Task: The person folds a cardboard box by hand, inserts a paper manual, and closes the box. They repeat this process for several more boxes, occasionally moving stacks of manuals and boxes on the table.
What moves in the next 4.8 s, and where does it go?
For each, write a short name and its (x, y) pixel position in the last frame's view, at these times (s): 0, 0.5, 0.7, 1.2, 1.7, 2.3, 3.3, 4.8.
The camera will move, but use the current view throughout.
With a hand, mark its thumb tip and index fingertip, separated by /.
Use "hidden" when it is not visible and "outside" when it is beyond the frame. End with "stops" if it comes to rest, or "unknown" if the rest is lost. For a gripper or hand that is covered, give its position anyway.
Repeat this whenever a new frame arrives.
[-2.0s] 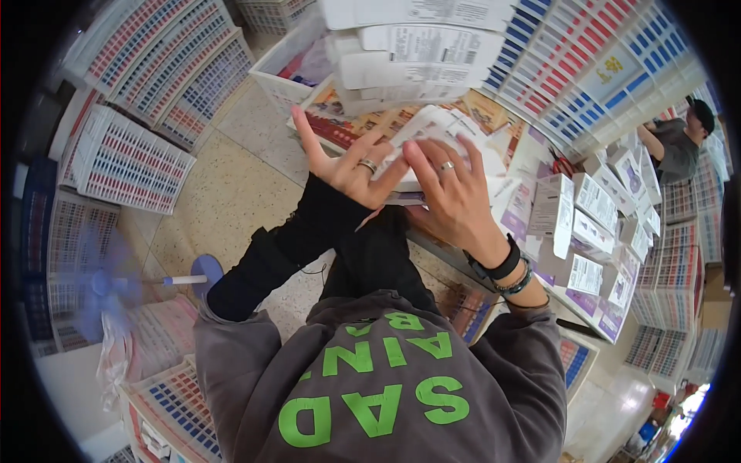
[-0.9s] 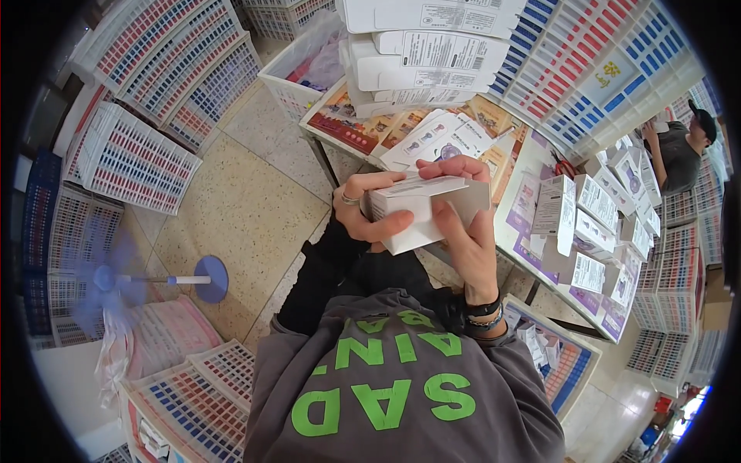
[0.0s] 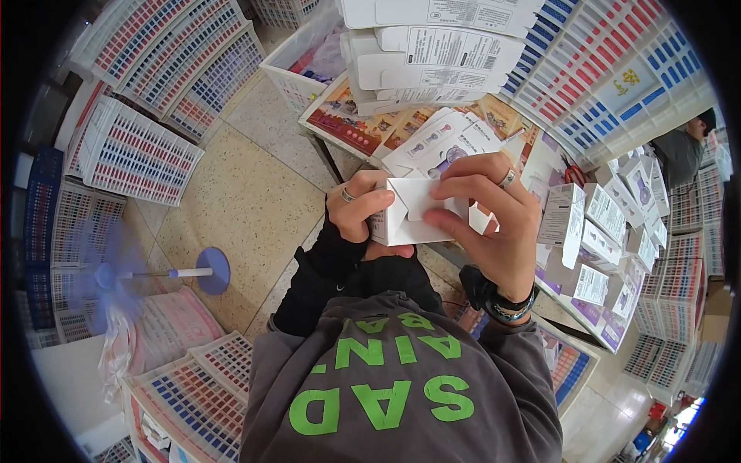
white cardboard fan box: (417, 211) (424, 212) (428, 220) (685, 215) hidden hidden hidden hidden
white cardboard fan box: (445, 146) (445, 146) (445, 146) (452, 162) (446, 163) (438, 168) (398, 244) (479, 252)
left hand: (417, 257)/(384, 196) (421, 257)/(391, 196) (423, 263)/(396, 200) (450, 206)/(445, 143) (435, 195)/(423, 128) (406, 166)/(434, 125) (394, 256)/(375, 224) (459, 283)/(461, 206)
right hand: (436, 217)/(443, 196) (433, 207)/(442, 188) (445, 227)/(454, 181) (673, 236)/(671, 234) (656, 161)/(666, 158) (449, 186)/(439, 120) (404, 234)/(417, 191) (492, 269)/(511, 219)

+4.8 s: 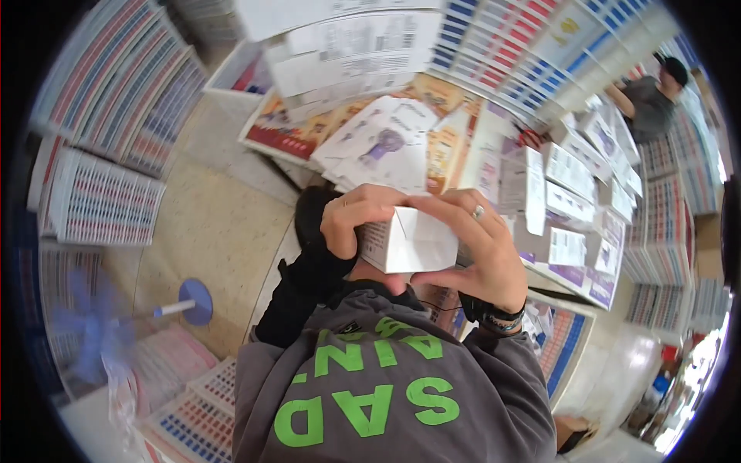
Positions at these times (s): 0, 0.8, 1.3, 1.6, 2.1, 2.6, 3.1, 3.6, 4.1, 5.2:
white cardboard fan box: (411, 240) (601, 119) hidden hidden hidden hidden hidden hidden hidden hidden
white cardboard fan box: (382, 145) (391, 154) (344, 162) (302, 171) (317, 244) (303, 258) (302, 240) (391, 230) (420, 219) (610, 121)
left hand: (404, 275)/(386, 194) (377, 180)/(361, 123) (330, 175)/(336, 131) (289, 237)/(227, 176) (341, 253)/(301, 233) (349, 287)/(306, 243) (350, 269)/(280, 223) (411, 267)/(375, 202) (421, 269)/(407, 193) (386, 182)/(352, 127)
right hand: (439, 253)/(447, 198) (590, 113)/(604, 106) (365, 187)/(353, 108) (326, 217)/(357, 157) (320, 234)/(327, 183) (338, 230)/(329, 189) (343, 232)/(331, 209) (409, 216)/(413, 197) (436, 230)/(435, 200) (613, 126)/(609, 123)

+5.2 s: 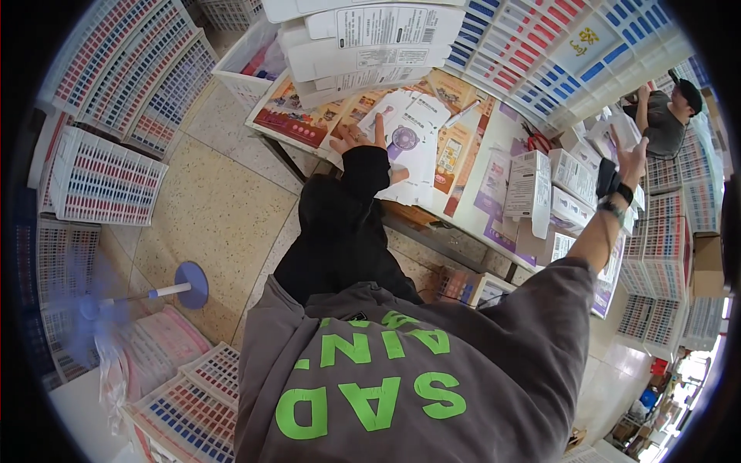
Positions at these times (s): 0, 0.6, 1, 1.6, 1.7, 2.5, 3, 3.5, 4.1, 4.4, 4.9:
white cardboard fan box: (404, 145) (374, 164) (357, 157) (361, 222) (365, 228) (367, 221) (379, 219) (408, 219) (412, 215) (662, 161) hidden
left hand: (398, 174)/(369, 116) (340, 166)/(359, 121) (333, 222)/(260, 160) (359, 230)/(339, 217) (363, 241)/(341, 224) (375, 264)/(342, 204) (385, 265)/(340, 200) (416, 262)/(392, 186) (423, 256)/(412, 194) (403, 189)/(380, 116) (406, 176)/(387, 102)
right hand: (628, 143)/(624, 138) (384, 182)/(363, 105) (351, 217)/(376, 169) (382, 215)/(379, 166) (398, 220)/(386, 169) (387, 203)/(382, 159) (393, 213)/(396, 186) (414, 208)/(423, 188) (431, 251)/(434, 197) (656, 225)/(658, 213) (575, 139)/(595, 123)

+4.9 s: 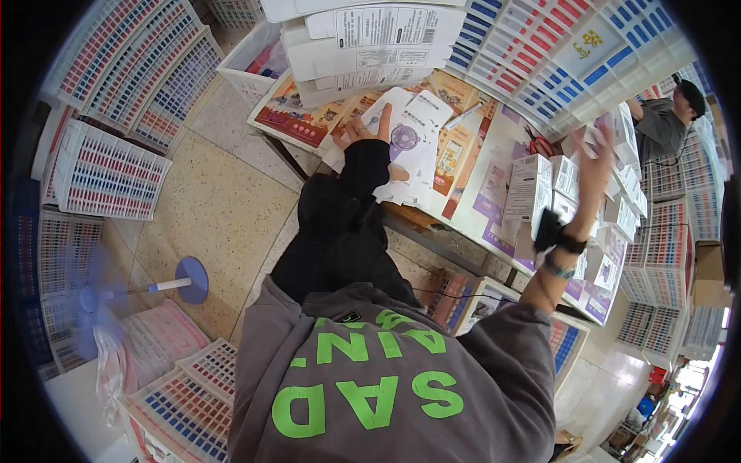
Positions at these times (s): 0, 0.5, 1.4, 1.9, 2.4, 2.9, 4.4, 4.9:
white cardboard fan box: (403, 146) (360, 175) (365, 220) (349, 239) (351, 220) (400, 229) hidden hidden
white cardboard fan box: hidden hidden (389, 135) (389, 135) (389, 135) (389, 135) (370, 182) (313, 161)
left hand: (403, 177)/(385, 104) (331, 209)/(347, 132) (360, 251)/(322, 207) (365, 292)/(343, 233) (366, 266)/(306, 205) (402, 271)/(370, 193) (350, 196)/(360, 146) (317, 231)/(225, 162)
right hand: (573, 141)/(593, 124) (380, 184)/(356, 121) (355, 221)/(369, 150) (362, 233)/(366, 179) (363, 218)/(367, 188) (412, 220)/(414, 193) (385, 184)/(352, 117) (326, 219)/(363, 150)

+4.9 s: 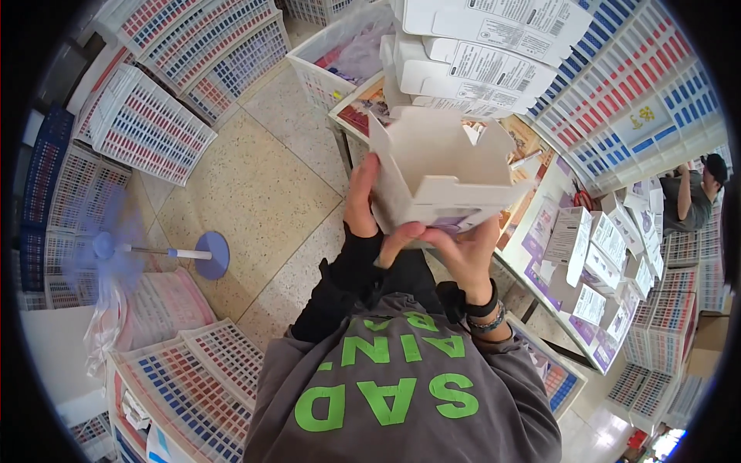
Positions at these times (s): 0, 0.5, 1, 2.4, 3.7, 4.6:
white cardboard fan box: (446, 174) (444, 225) (441, 236) (690, 230) hidden hidden
white cardboard fan box: hidden (476, 153) (476, 153) (478, 175) (458, 192) (448, 232)
left hand: (421, 236)/(339, 148) (433, 250)/(420, 211) (436, 275)/(429, 229) (479, 209)/(467, 148) (428, 190)/(453, 157) (446, 258)/(429, 210)
right hand: (433, 227)/(469, 174) (449, 215)/(473, 161) (458, 227)/(468, 182) (680, 237)/(682, 255) (464, 198)/(462, 138) (465, 219)/(469, 169)

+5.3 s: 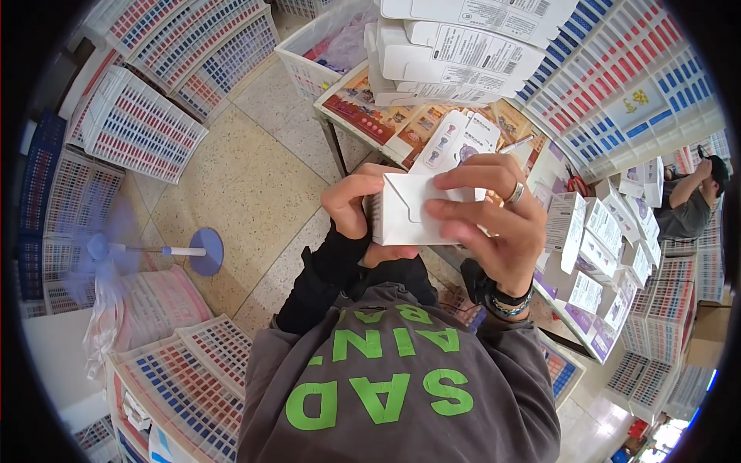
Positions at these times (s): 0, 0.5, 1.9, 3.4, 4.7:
white cardboard fan box: (425, 210) (461, 208) hidden hidden hidden
white cardboard fan box: (461, 141) (461, 141) (435, 185) (416, 216) (630, 219)
left hand: (422, 265)/(384, 184) (446, 258)/(436, 179) (404, 195)/(441, 159) (412, 260)/(390, 206) (479, 208)/(466, 141)
right hand: (444, 219)/(446, 200) (465, 241)/(478, 189) (449, 201)/(433, 138) (436, 208)/(444, 176) (659, 261)/(672, 252)

